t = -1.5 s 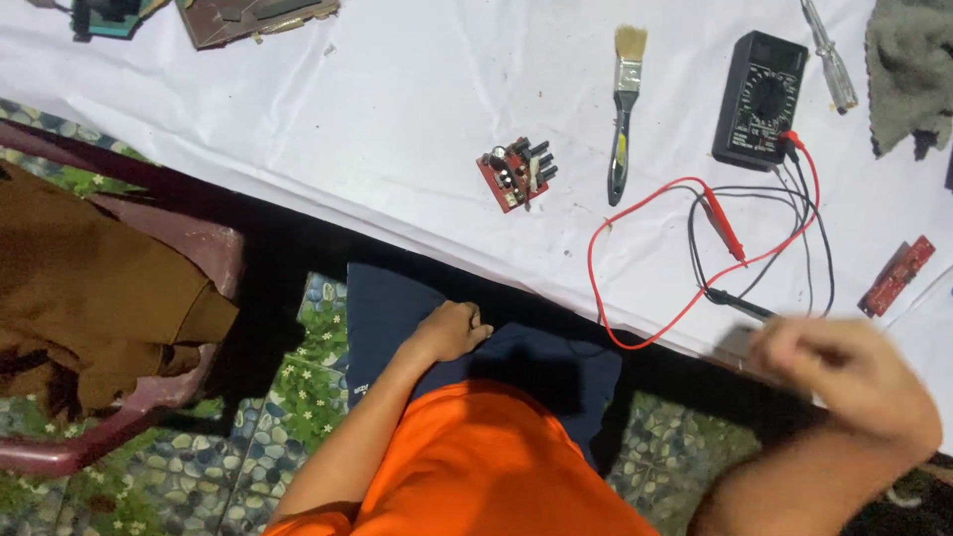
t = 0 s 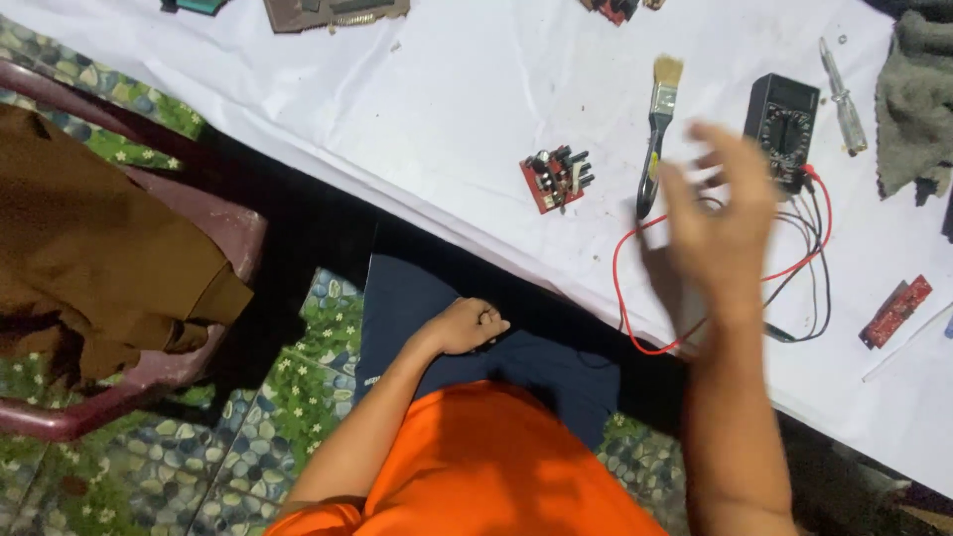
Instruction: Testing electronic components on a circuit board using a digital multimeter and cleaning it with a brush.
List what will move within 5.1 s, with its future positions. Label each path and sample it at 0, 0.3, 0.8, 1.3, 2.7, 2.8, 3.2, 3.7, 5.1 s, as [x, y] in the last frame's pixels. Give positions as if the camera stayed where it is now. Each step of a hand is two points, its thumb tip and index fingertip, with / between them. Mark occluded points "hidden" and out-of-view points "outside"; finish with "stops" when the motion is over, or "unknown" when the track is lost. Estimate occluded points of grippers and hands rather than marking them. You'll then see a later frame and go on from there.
red circuit board with black knobs: [554, 179] [558, 177] [951, 159] hidden outside stops
red circuit board with yellow transformer: [610, 7] [610, 7] [610, 7] [610, 7] [620, 34] [617, 37] [607, 128] [577, 212] [531, 287]
left hand: [509, 324]/[496, 337] [506, 319]/[499, 333] [511, 316]/[504, 332] [511, 318]/[501, 337] [492, 313]/[493, 320] [490, 314]/[492, 317] [478, 310]/[487, 329] [571, 295]/[534, 217] [493, 219]/[567, 256]
right hand: [666, 164]/[697, 126] [528, 206]/[591, 134] [908, 134]/outside unknown

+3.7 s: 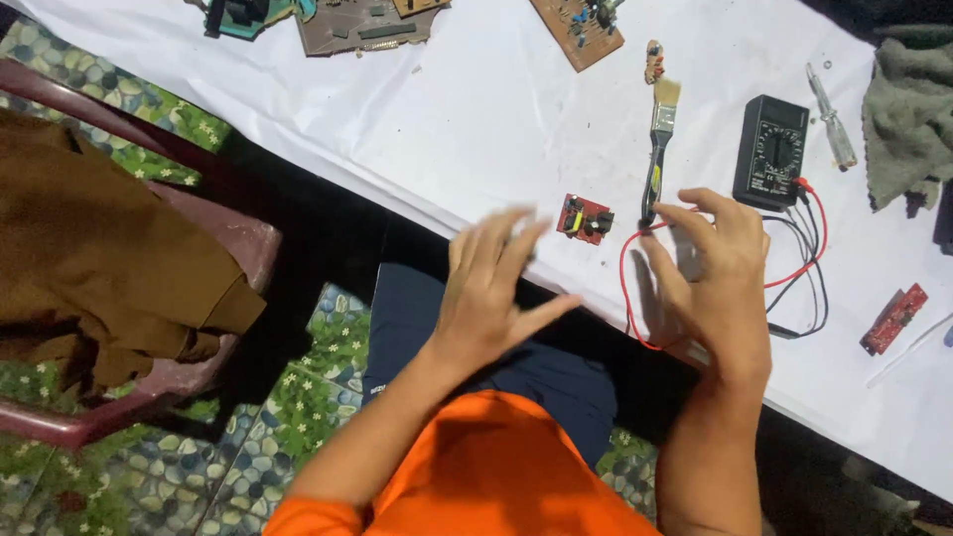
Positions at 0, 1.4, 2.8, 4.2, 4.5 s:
red circuit board with yellow transformer: [585, 219] [542, 290] [537, 229] [556, 236] [599, 262]
paintbrush with black handle: [657, 153] [657, 153] [682, 293] hidden hidden
left hand: [580, 298]/[546, 223] [505, 228]/[574, 264] [485, 180]/[554, 204] [509, 188]/[564, 212] [524, 189]/[582, 228]
right hand: [644, 240]/[653, 209] [563, 294]/[567, 279] [726, 332]/[729, 314] [564, 270]/[556, 229] [614, 258]/[607, 234]

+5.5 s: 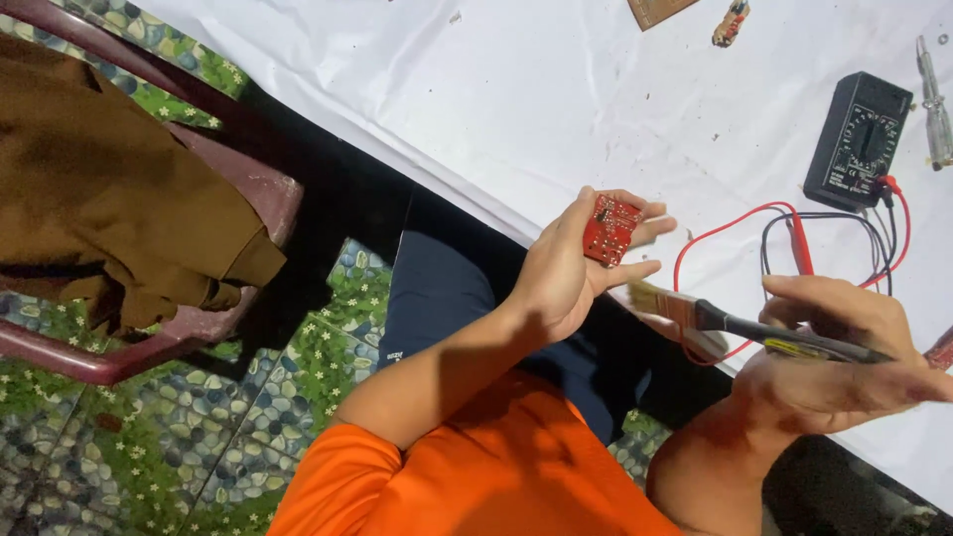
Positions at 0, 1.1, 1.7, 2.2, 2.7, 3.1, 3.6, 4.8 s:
red circuit board with yellow transformer: [610, 229] [617, 229] [609, 233] [611, 233] [608, 236] [609, 239] [613, 237] [643, 219]
paintbrush with black handle: [752, 328] [682, 301] [698, 343] [703, 344] [706, 341] [727, 304] [712, 313] [721, 173]
left hand: [588, 188]/[641, 207] [587, 191]/[639, 205] [588, 191]/[638, 204] [599, 196]/[636, 203] [587, 194]/[636, 207] [592, 195]/[643, 216] [597, 198]/[642, 213] [619, 197]/[636, 169]
right hand: [932, 393]/[782, 277] [744, 325]/[694, 313] [752, 325]/[696, 319] [760, 331]/[711, 327] [757, 327]/[703, 323] [782, 325]/[734, 314] [769, 327]/[715, 322] [630, 252]/[669, 201]

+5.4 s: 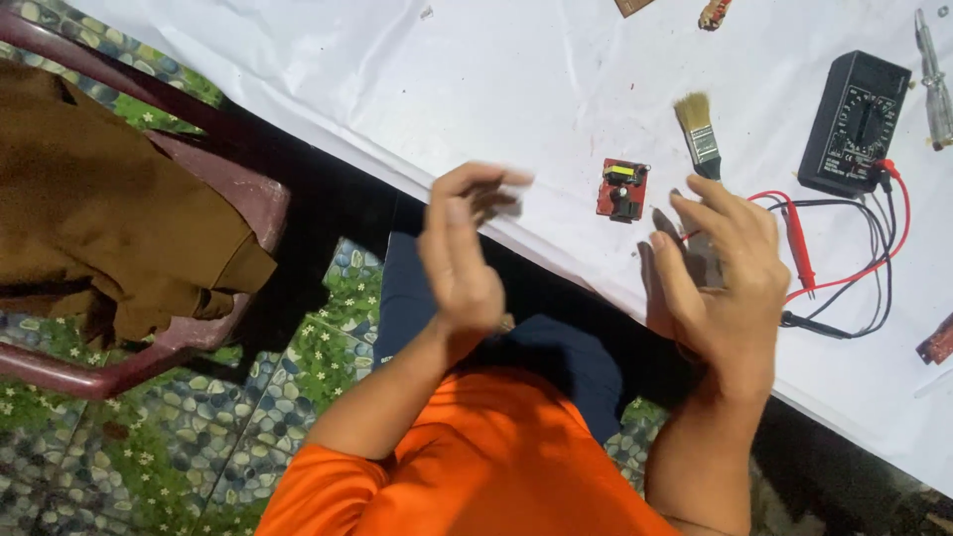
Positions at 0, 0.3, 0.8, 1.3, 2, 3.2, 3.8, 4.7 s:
paintbrush with black handle: [706, 167] [712, 178] [722, 193] [726, 196] [772, 201] [750, 230] [767, 200] [770, 111]
left hand: [456, 206]/[497, 176] [406, 251]/[438, 273] [438, 249]/[439, 267] [436, 248]/[442, 262] [646, 349]/[613, 226] [637, 271]/[610, 197] stops
right hand: [662, 233]/[676, 205] [694, 257]/[704, 231] [736, 268]/[737, 250] [725, 242]/[747, 224] [775, 188]/[756, 189] [746, 211]/[720, 215] [751, 214]/[737, 193] [759, 165]/[778, 134]

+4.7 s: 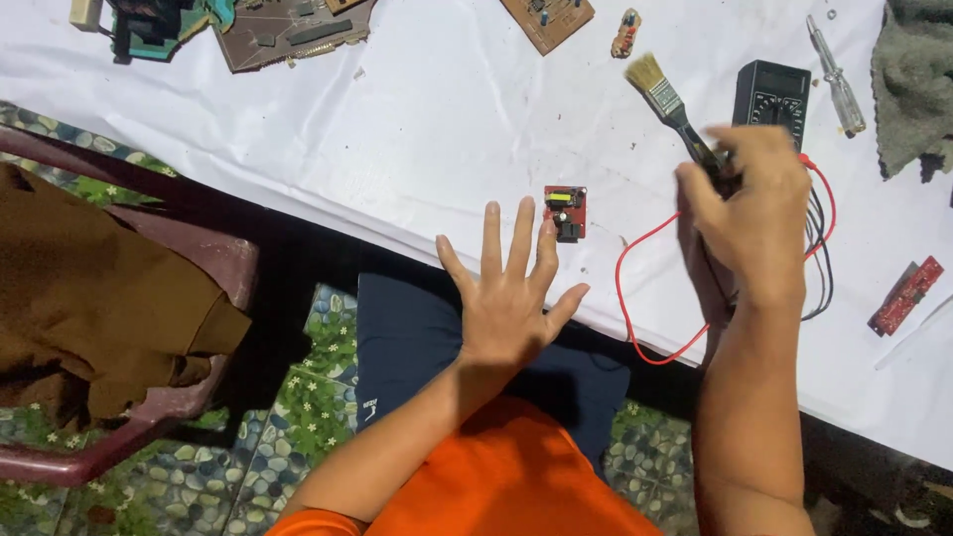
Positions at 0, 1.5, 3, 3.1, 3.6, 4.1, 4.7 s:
paintbrush with black handle: [685, 127] [629, 146] stops
red multimeter probe: [740, 244] [740, 244] [740, 244] [736, 250] [783, 266] [587, 364] [515, 339]
left hand: [590, 285]/[554, 220] [589, 283]/[555, 219] [569, 307]/[530, 238] [566, 331]/[538, 269] [570, 383]/[568, 391] [608, 400]/[592, 340] [497, 299]/[534, 302]
right hand: [685, 175]/[697, 145] [782, 105]/[791, 108] [746, 281]/[766, 258] [732, 286]/[750, 269] [774, 275]/[783, 269] [628, 367]/[622, 350] [732, 326]/[734, 310]

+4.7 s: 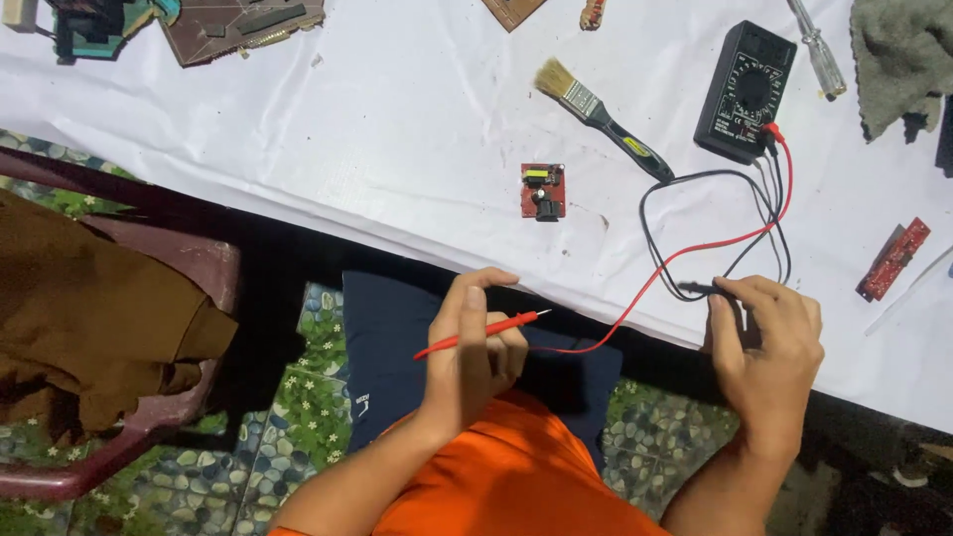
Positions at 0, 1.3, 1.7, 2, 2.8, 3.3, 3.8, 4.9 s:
red multimeter probe: [485, 331] [456, 259] [479, 232] [503, 215] [537, 199] [529, 177] [510, 199] [507, 207]
black multimeter probe: [715, 290] [704, 233] [624, 173] [641, 156] [637, 161] [637, 158] [625, 167] [620, 193]
left hand: [475, 289]/[515, 289] [437, 216]/[453, 258] [468, 191]/[484, 225] [522, 169]/[527, 214] [568, 137]/[546, 196] [536, 128]/[526, 189] [532, 152]/[525, 201] [518, 169]/[522, 211]
right hand: [719, 301]/[721, 285] [679, 224]/[686, 208] [607, 167]/[596, 171] [629, 148]/[612, 155] [629, 151]/[605, 161] [632, 151]/[607, 161] [619, 161]/[596, 171] [607, 179]/[589, 184]

